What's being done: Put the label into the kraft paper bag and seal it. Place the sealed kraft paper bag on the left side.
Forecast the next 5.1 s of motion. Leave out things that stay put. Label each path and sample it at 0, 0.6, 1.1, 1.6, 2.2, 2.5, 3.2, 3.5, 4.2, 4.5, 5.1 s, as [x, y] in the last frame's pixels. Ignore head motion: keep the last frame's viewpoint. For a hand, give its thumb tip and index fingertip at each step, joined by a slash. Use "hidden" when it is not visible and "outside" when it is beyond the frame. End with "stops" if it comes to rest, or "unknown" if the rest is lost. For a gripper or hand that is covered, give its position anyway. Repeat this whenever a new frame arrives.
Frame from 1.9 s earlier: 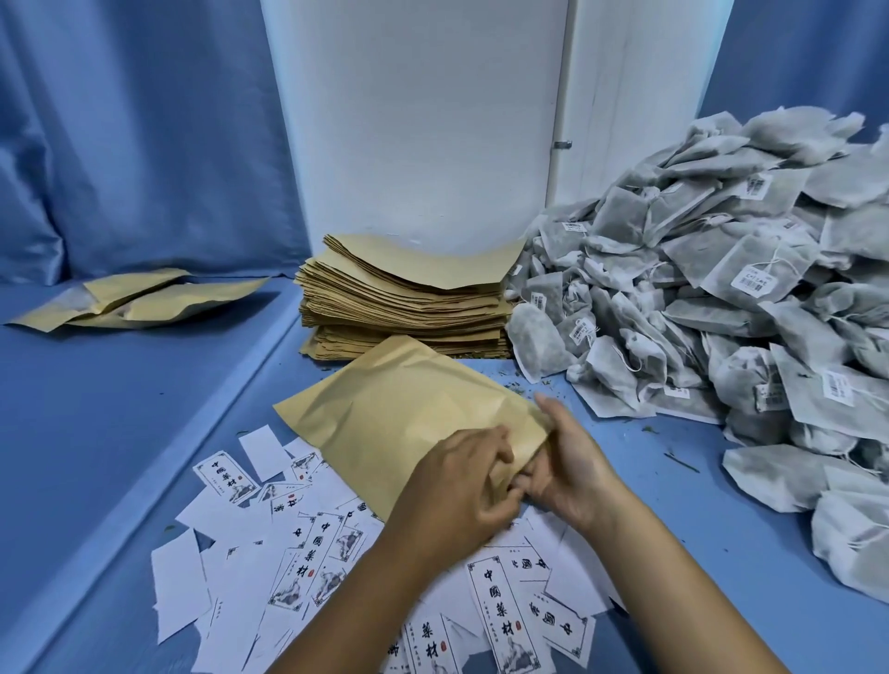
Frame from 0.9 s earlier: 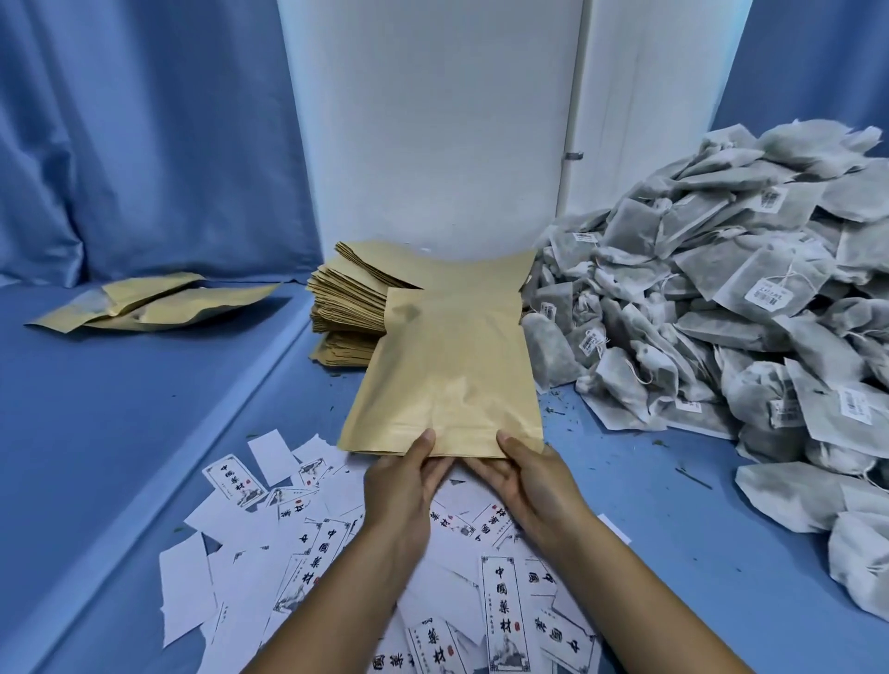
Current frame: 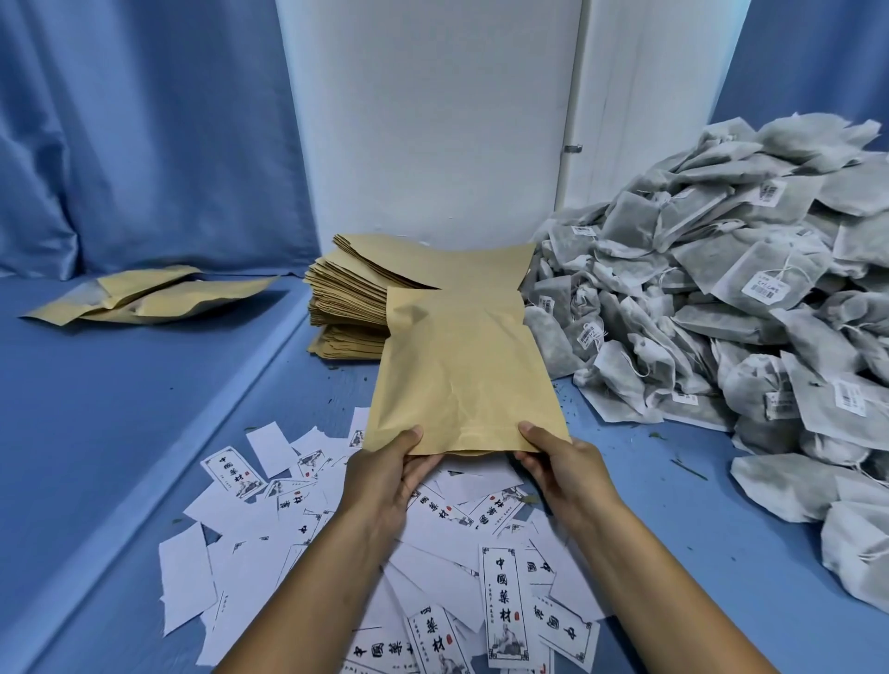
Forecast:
kraft paper bag: [461, 372] [472, 374] [482, 376] [491, 377] [507, 380] [517, 382] [503, 380] [494, 374] [494, 338] [382, 332] [218, 252]
left hand: [422, 433]/[417, 434] [432, 433]/[428, 430] [446, 439]/[442, 437] [452, 440]/[451, 441] [451, 433]/[458, 446] [455, 437]/[466, 468] [431, 429]/[439, 465] [429, 421]/[444, 441] [406, 392]/[411, 375] [256, 415]/[263, 393] [135, 287]/[138, 298]
right hand: [515, 427]/[519, 436] [509, 427]/[514, 429] [496, 432]/[502, 424] [488, 438]/[494, 428] [487, 432]/[494, 423] [472, 447]/[476, 449] [501, 432]/[514, 435] [531, 416]/[543, 397] [585, 397]/[574, 379] [449, 393]/[445, 376] [207, 282]/[216, 290]

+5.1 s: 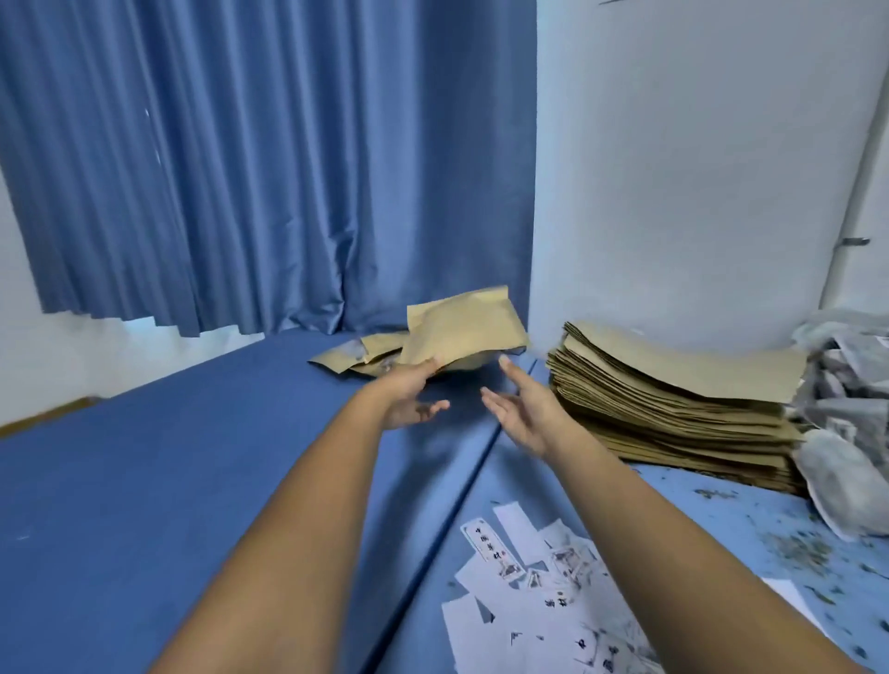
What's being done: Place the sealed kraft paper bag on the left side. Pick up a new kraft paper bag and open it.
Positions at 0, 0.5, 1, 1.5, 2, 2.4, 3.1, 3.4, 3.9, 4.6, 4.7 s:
kraft paper bag: [463, 329] [474, 368] stops
kraft paper bag: [688, 366] [688, 366] [688, 366] [700, 353] [700, 369] [673, 386] [679, 393] [691, 402] [722, 411] [783, 436] [783, 451]
stack of kraft paper bags: [674, 424] [674, 424] [674, 424] [662, 410] [666, 412] [661, 430] [658, 435] [666, 447] [664, 463] [685, 455] [685, 455]
left hand: [442, 364]/[434, 371] [538, 394]/[532, 380] [637, 384]/[641, 377] [626, 353]/[626, 349] [605, 327]/[573, 311] [582, 366]/[562, 392] [585, 382]/[569, 408] [582, 392]/[567, 417] [580, 383]/[555, 366] [678, 508]/[686, 465] [675, 510]/[684, 472]
right hand: [495, 366]/[491, 371] [631, 388]/[623, 377] [668, 396]/[696, 377] [646, 382]/[671, 369] [665, 403]/[657, 404] [749, 403]/[779, 420] [735, 411]/[758, 432] [753, 425]/[777, 446] [687, 459]/[712, 414] [851, 465]/[796, 454] [842, 473]/[796, 465]

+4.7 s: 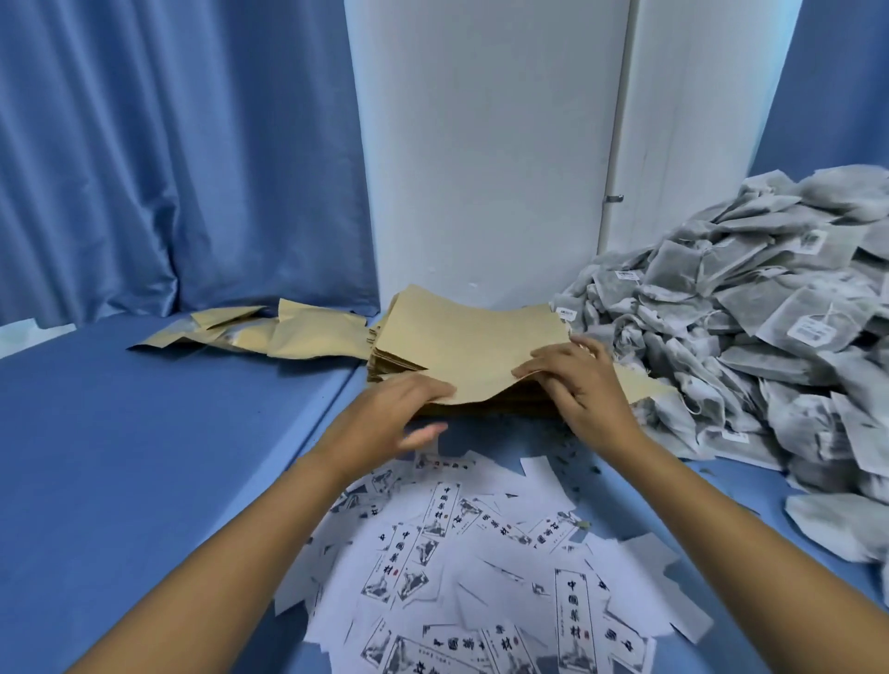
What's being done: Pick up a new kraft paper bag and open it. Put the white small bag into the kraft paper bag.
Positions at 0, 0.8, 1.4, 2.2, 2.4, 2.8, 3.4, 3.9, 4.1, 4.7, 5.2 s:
kraft paper bag: [486, 354] [404, 495] [394, 508] [405, 507] [406, 497] [407, 494] [425, 483] [453, 483] [458, 483] [458, 483] [449, 483]
bunch of white sachets: [609, 413] [609, 413] [609, 413] [609, 413] [609, 413] [609, 413] [614, 409] [622, 403] [629, 390] [625, 388] [598, 410]
left hand: [439, 417]/[447, 386] [566, 512]/[540, 493] [526, 480]/[518, 494] [532, 495]/[506, 446] [517, 484]/[501, 458] [488, 474]/[480, 486] [483, 458]/[479, 476] [540, 479]/[525, 479] [563, 489]/[541, 492] [562, 478]/[556, 509] [550, 471]/[547, 499]
right hand: [543, 367]/[519, 367] [559, 497]/[535, 488] [524, 480]/[509, 490] [537, 498]/[539, 512] [532, 497]/[539, 511] [526, 489]/[529, 504] [600, 420]/[619, 410] [616, 425]/[633, 394] [639, 408]/[642, 398] [613, 407]/[638, 390] [594, 422]/[588, 400]

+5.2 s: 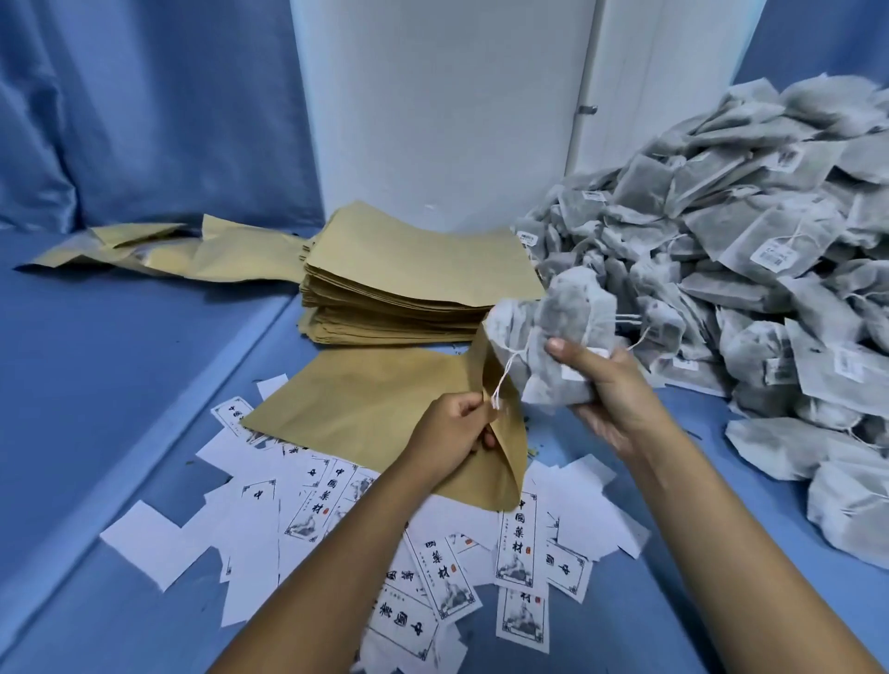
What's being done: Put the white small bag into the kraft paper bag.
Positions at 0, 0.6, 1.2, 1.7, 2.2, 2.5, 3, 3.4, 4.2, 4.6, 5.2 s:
kraft paper bag: [389, 414] [367, 415] [333, 369] [360, 353] [348, 367] [347, 365] [352, 361] [353, 363] [350, 365] stops
bunch of white sachets: [553, 338] [506, 369] [471, 355] hidden hidden hidden hidden hidden hidden hidden hidden
bunch of white sachets: hidden [595, 338] [595, 338] [595, 338] [595, 338] [595, 332] [580, 348] [576, 357] [601, 336] [588, 341] [492, 390]
left hand: [498, 400]/[493, 429] [478, 368]/[453, 410] [461, 361]/[438, 408] [472, 359]/[450, 401] [419, 347]/[414, 397] [427, 351]/[412, 390] [438, 353]/[422, 389] [435, 356]/[420, 394] [436, 358]/[418, 396] [434, 356]/[417, 394] [423, 351]/[413, 394]
right hand: [547, 346]/[543, 324] [484, 385]/[467, 375] [460, 359]/[465, 370] [457, 365]/[440, 360] [465, 360]/[462, 378] [578, 369]/[597, 328] [598, 343]/[596, 344] [544, 369]/[584, 307] [613, 357]/[624, 334] [602, 370]/[602, 340] [509, 393]/[498, 384]

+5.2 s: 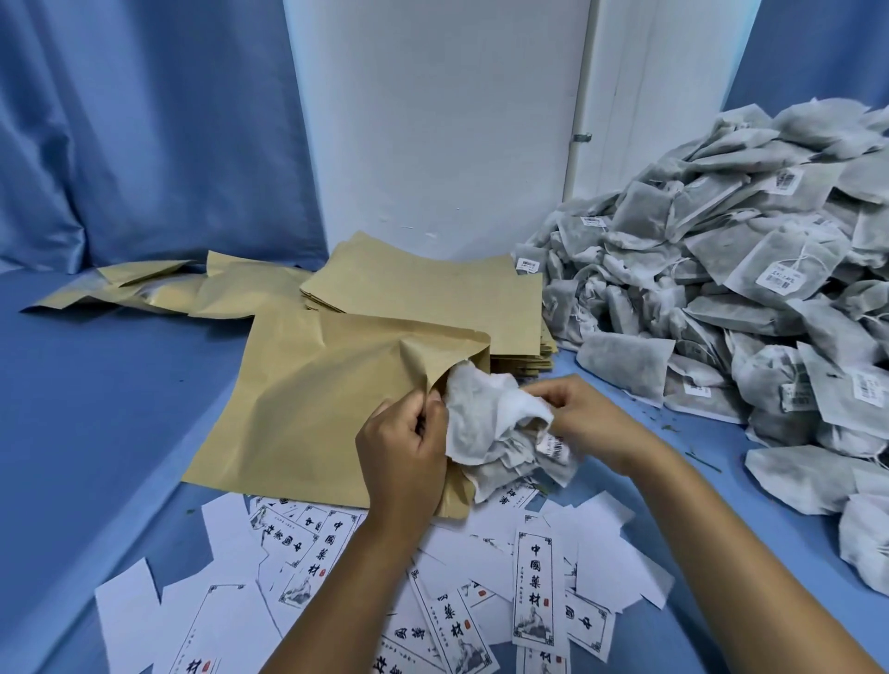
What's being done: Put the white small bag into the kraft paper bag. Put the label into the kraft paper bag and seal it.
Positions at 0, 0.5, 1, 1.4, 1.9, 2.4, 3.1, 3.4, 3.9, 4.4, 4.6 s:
kraft paper bag: [347, 410] [377, 359] [345, 427] [386, 403] [373, 403] [374, 402] [371, 415] [376, 417] [378, 419] [369, 458] [362, 438]
bunch of white sachets: [500, 428] [502, 416] [457, 437] hidden hidden hidden hidden hidden hidden hidden hidden
white printed paper label: [535, 586] [535, 586] [535, 586] [535, 586] [532, 594] [495, 406] [478, 419] [472, 423] hidden hidden hidden
left hand: [428, 391]/[419, 437] [470, 409]/[449, 451] [432, 398]/[413, 452] [456, 411]/[431, 466] [430, 399]/[413, 453] [440, 401]/[423, 449] [452, 408]/[430, 461] [448, 408]/[426, 463] [451, 412]/[440, 455] [492, 437]/[469, 473] [461, 416]/[447, 456]
right hand: [518, 430]/[506, 422] [479, 375]/[472, 371] [454, 444]/[431, 407] [437, 461]/[429, 478] [526, 583]/[534, 541] [510, 391]/[516, 403] [447, 410]/[453, 409] [486, 396]/[484, 412] [463, 419]/[472, 414] [513, 448]/[490, 443] [464, 435]/[469, 440]

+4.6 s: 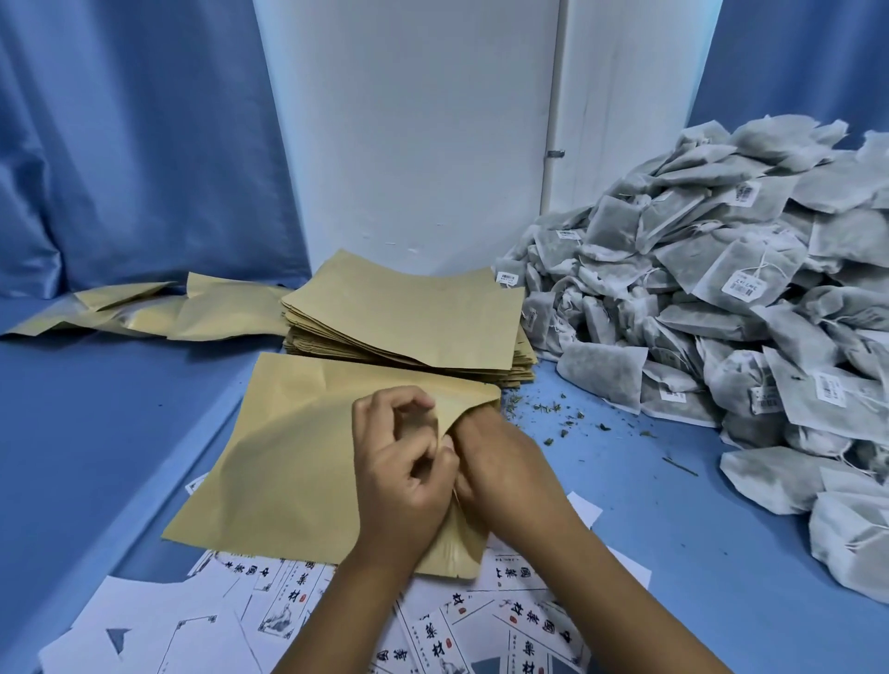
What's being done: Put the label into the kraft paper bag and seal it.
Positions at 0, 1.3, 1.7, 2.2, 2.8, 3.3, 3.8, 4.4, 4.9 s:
kraft paper bag: [340, 459] [353, 477] [428, 322] [454, 375] [429, 372] [431, 371] [441, 376] [451, 368] [447, 370]
left hand: [438, 433]/[425, 473] [498, 485]/[472, 506] [478, 437]/[464, 432] [430, 440]/[430, 434] [377, 419]/[375, 426] [389, 413]/[385, 428] [397, 417]/[394, 431] [502, 466]/[508, 459] [481, 460]/[478, 449]
right hand: [443, 451]/[448, 456] [486, 409]/[460, 433] [535, 389]/[515, 385] [558, 393]/[554, 414] [518, 432]/[512, 446] [511, 419]/[517, 435] [505, 419]/[513, 438] [521, 408]/[517, 420] [511, 416]/[504, 424]

